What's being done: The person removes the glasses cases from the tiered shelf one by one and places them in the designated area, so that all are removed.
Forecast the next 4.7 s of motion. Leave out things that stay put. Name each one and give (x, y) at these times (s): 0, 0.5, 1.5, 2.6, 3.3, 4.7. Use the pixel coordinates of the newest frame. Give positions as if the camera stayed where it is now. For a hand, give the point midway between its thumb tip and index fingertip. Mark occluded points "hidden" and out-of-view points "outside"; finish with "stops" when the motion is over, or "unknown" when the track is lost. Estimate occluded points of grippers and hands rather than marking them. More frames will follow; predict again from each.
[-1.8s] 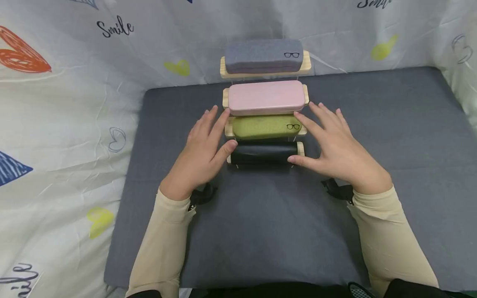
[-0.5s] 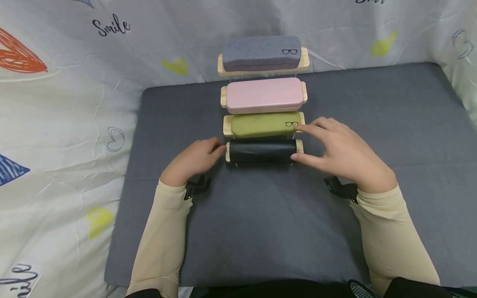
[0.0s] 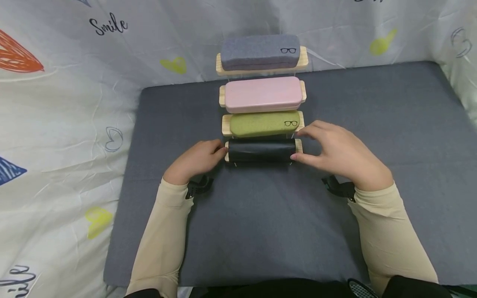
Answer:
black glasses case: (262, 151) (262, 151) (262, 152) (267, 156) (273, 159) (294, 162)
right hand: (293, 148) (291, 151) (284, 154) (286, 158) (292, 161) (313, 169)

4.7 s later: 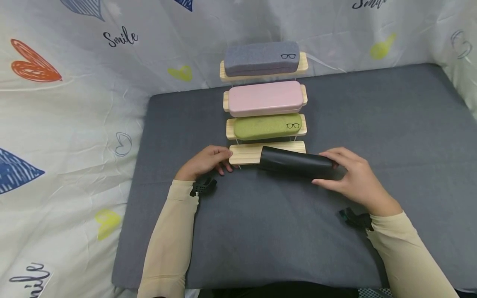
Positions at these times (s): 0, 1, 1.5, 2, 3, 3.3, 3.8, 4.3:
black glasses case: (297, 163) (323, 161) (331, 159) (339, 158) (346, 136) (345, 126) (338, 114) (336, 105)
right hand: (315, 170) (345, 171) (353, 170) (361, 169) (365, 146) (363, 137) (353, 124) (351, 113)

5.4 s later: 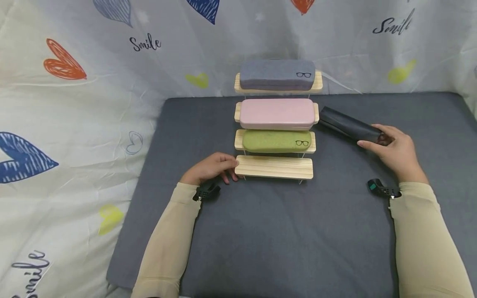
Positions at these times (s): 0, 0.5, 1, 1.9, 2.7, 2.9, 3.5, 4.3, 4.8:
right hand: (364, 134) (363, 134) (364, 132) (369, 130) (372, 129) (373, 128) (378, 127) (379, 120) (366, 116)

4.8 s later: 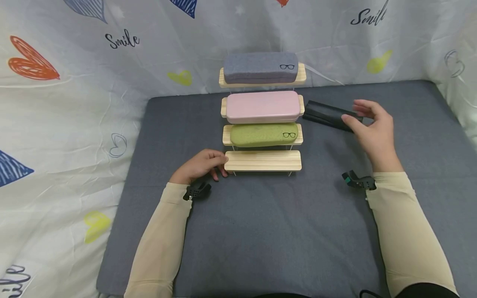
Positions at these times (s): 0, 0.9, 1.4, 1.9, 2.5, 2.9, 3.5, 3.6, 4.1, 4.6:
right hand: (348, 107) (313, 124) (302, 130) (297, 132) (290, 132) (288, 135) (283, 138) (283, 137) (285, 139) (291, 141)

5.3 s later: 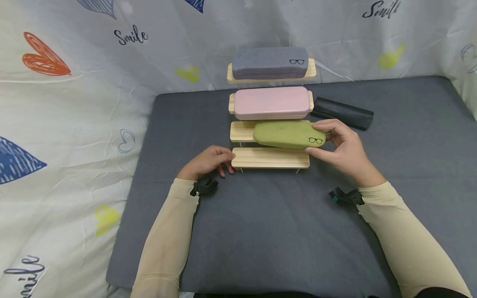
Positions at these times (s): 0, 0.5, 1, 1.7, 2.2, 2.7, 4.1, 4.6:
green glasses case: (289, 134) (297, 136) (304, 136) (318, 140) (329, 138) (341, 134) stops
right hand: (310, 140) (318, 143) (326, 144) (341, 148) (353, 148) (364, 143) (358, 136) (356, 137)

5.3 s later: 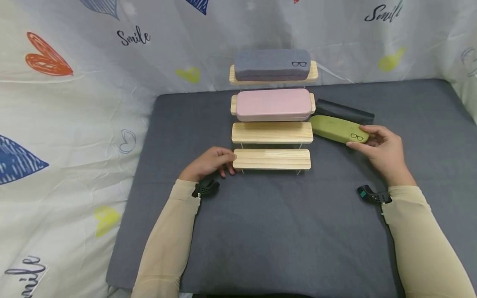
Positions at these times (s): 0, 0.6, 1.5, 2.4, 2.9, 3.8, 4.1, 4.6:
right hand: (353, 135) (353, 133) (353, 135) (353, 136) (353, 136) (354, 135) (356, 135) (367, 129)

